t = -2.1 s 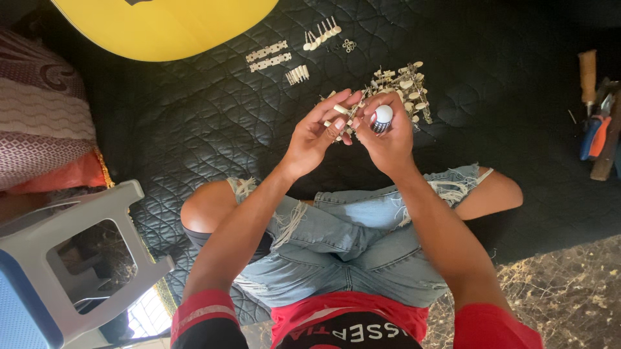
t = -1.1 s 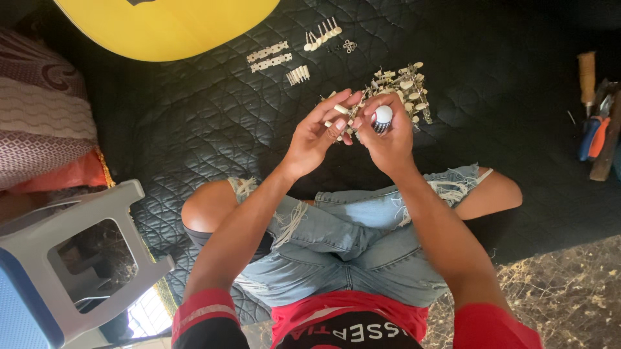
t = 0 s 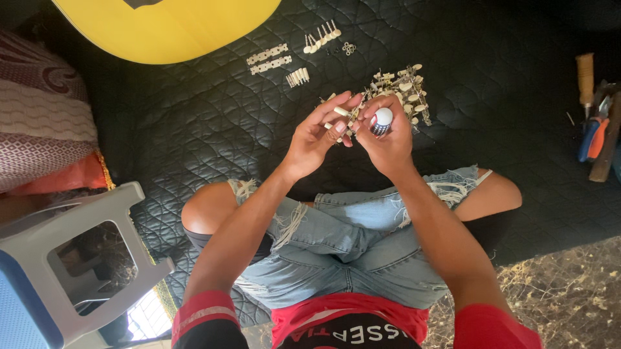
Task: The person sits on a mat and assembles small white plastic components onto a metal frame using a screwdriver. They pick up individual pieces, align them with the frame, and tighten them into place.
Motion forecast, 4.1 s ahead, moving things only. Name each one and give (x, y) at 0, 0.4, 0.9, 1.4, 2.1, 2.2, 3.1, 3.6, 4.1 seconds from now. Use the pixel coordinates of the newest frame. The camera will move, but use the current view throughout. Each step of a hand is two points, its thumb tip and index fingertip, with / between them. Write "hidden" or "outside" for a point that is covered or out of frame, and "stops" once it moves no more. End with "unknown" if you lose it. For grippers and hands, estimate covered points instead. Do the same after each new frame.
stars-and-stripes screwdriver: (381, 122) (381, 122) (382, 121) (425, 101) (367, 112) (373, 105) (416, 94) (366, 70) (354, 76)
silver tuner plate with white pegs: (353, 117) (353, 117) (351, 117) (328, 99) (321, 93) (319, 92) (300, 78) (290, 74) (275, 67)
white plastic string roller: (342, 111) (342, 112) (341, 111) (318, 94) (310, 90) (309, 88) (288, 76) (278, 72) (262, 66)
left hand: (343, 126)/(346, 93) (344, 126)/(347, 93) (342, 124)/(346, 92) (323, 109)/(322, 77) (315, 103)/(312, 69) (314, 103)/(311, 69) (295, 91)/(288, 57) (281, 89)/(277, 52) (267, 83)/(261, 44)
right hand: (358, 121)/(369, 116) (358, 120)/(368, 116) (358, 119)/(369, 114) (401, 92)/(410, 91) (356, 117)/(364, 111) (359, 111)/(369, 112) (400, 94)/(421, 98) (359, 73)/(367, 69) (365, 88)/(363, 83)

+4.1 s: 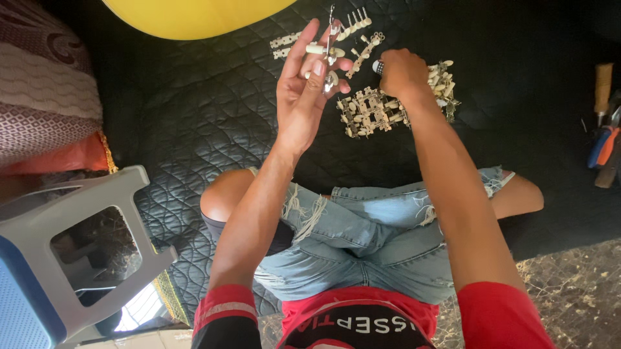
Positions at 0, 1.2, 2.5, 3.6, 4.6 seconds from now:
stars-and-stripes screwdriver: (380, 68) (384, 27) (318, 128) (385, 98) (402, 104)
silver tuner plate with white pegs: (329, 51) (310, 41) (289, 41) (344, 81) (344, 87)
copper-colored three-peg tuner strip: (365, 53) (360, 58) (305, 144) hidden hidden
white plastic string roller: (315, 48) (295, 39) (275, 39) (331, 73) (333, 77)
left hand: (321, 67)/(315, 25) (303, 59)/(294, 16) (281, 58)/(266, 14) (335, 79)/(345, 58) (337, 82)/(342, 75)
right hand: (392, 81)/(389, 75) (372, 30)/(373, 30) (314, 133)/(316, 130) (350, 89)/(365, 84) (368, 99)/(385, 93)

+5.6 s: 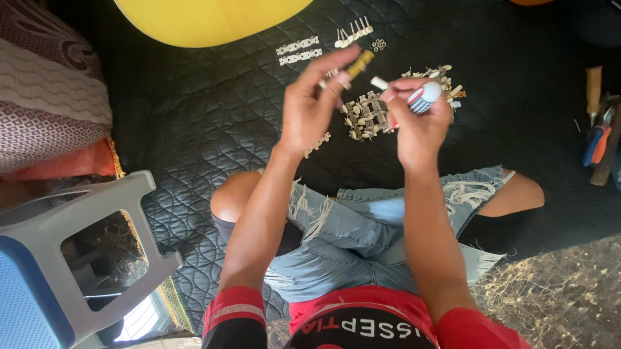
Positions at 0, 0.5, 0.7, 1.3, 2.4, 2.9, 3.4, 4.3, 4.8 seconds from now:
stars-and-stripes screwdriver: (417, 104) (426, 101) (419, 94) (361, 65) (348, 69) (360, 53) (388, 39) (406, 38) (377, 89)
silver tuner plate with white pegs: (347, 75) (281, 65) (278, 66) (270, 63) (273, 62) (273, 61) (272, 60) (283, 63) (340, 73)
white plastic string roller: (379, 83) (396, 80) (388, 79) (346, 73) (337, 69) stops
left hand: (350, 81)/(356, 56) (276, 56)/(266, 30) (271, 57)/(258, 30) (262, 52)/(252, 27) (266, 51)/(258, 24) (267, 50)/(257, 25) (266, 50)/(257, 26) (276, 50)/(267, 22) (324, 74)/(315, 23)
right hand: (385, 95)/(394, 90) (400, 92)/(409, 87) (393, 88)/(402, 81) (351, 70)/(352, 67) (338, 77)/(345, 62) (348, 68)/(348, 55) (364, 45)/(367, 33) (387, 40)/(392, 32) (350, 87)/(354, 76)

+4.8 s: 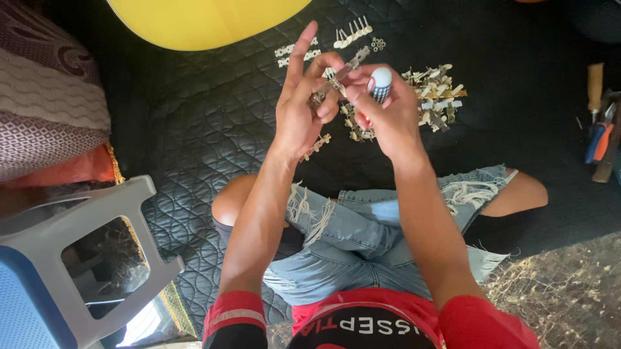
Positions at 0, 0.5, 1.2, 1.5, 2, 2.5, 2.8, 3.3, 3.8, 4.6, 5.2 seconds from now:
stars-and-stripes screwdriver: (378, 91) (388, 103) (405, 95) (410, 97) (415, 110) (433, 109) (403, 121) (409, 121) (411, 118) (420, 63) (387, 24)
silver tuner plate with white pegs: (341, 76) (351, 80) (365, 76) (368, 80) (375, 90) (349, 79) (380, 99) (384, 99) (377, 91) (296, 44) (290, 32)
tuning key with white knob: (336, 81) (352, 88) (368, 82) (372, 87) (378, 97) (354, 87) (378, 106) (384, 106) (387, 102) (391, 56) (377, 21)
left hand: (324, 77)/(315, 25) (337, 85)/(340, 36) (355, 85)/(366, 56) (364, 90)/(370, 58) (373, 102)/(381, 78) (341, 87)/(348, 65) (372, 106)/(382, 86) (376, 109)/(389, 85) (372, 103)/(379, 80) (297, 60)/(286, 35) (292, 57)/(279, 30)
right hand: (351, 89)/(355, 79) (356, 96)/(358, 92) (375, 83)/(380, 81) (383, 88)/(386, 85) (387, 105)/(391, 97) (424, 88)/(424, 96) (384, 111)/(383, 107) (386, 111)/(388, 108) (388, 111)/(392, 108) (393, 56)/(395, 47) (377, 24)/(379, 18)

